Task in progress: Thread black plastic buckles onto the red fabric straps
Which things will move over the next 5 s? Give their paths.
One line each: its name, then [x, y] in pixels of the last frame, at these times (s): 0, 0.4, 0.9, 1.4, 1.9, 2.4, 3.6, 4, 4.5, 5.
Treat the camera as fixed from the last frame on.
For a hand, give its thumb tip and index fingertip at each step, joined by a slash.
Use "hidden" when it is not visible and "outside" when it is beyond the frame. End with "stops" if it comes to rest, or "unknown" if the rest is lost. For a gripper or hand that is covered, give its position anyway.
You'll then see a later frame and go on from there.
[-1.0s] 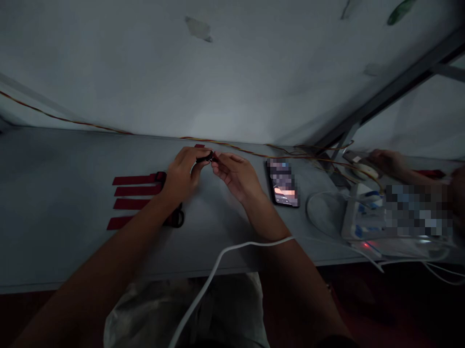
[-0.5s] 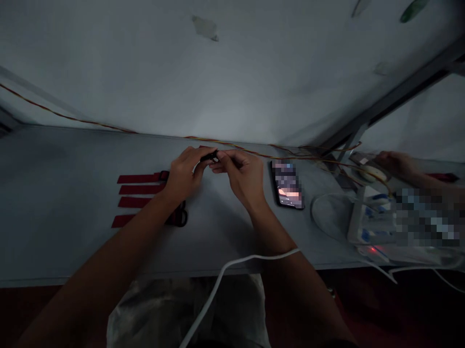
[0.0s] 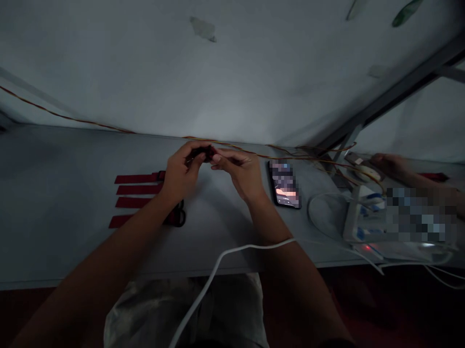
red fabric strap with black buckle: [204, 153] [210, 158] [212, 168] [213, 163] [213, 154] [173, 164] [155, 170] [167, 162] [174, 160] [169, 164]
left hand: [209, 153]/[211, 145] [215, 162]/[217, 151] [215, 167]/[222, 159] [216, 167]/[219, 159] [218, 166]/[220, 148] [159, 159]/[158, 156] [170, 178]/[171, 160] [178, 165]/[182, 156] [187, 164]/[184, 157] [182, 168]/[181, 157]
right hand: [214, 157]/[214, 154] [218, 158]/[219, 158] [219, 166]/[216, 160] [221, 153]/[233, 156] [218, 150]/[219, 152] [184, 169]/[187, 158] [192, 180]/[185, 169] [187, 163]/[183, 156] [187, 162]/[185, 159] [185, 164]/[181, 163]

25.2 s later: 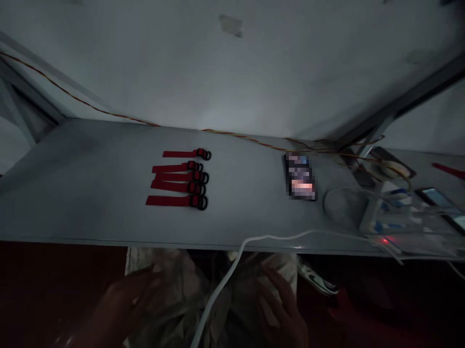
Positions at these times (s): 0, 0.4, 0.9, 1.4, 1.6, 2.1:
red fabric strap with black buckle: [177, 201] [182, 200] [212, 177] [223, 171] [229, 177] [226, 180]
left hand: [152, 283]/[165, 278] [185, 210]/[187, 200] [216, 167]/[220, 160] [232, 155]/[239, 155] [232, 159]/[236, 162] [232, 159]/[237, 160]

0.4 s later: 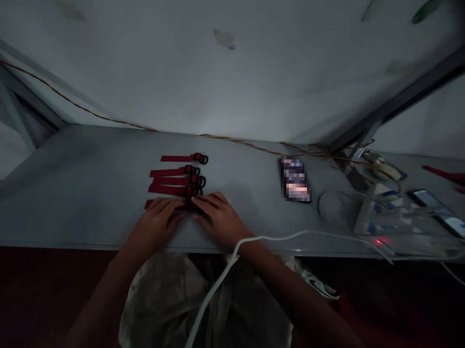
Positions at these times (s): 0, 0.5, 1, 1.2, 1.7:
red fabric strap with black buckle: [179, 204] [208, 181] [219, 176] [225, 181] [222, 184]
left hand: [182, 214]/[184, 205] [211, 172]/[216, 165] [227, 160]/[233, 160] [227, 163]/[230, 167] [227, 164]/[232, 165]
right hand: [196, 216]/[190, 201] [224, 170]/[223, 162] [237, 163]/[237, 156] [236, 167]/[237, 158] [236, 168]/[231, 160]

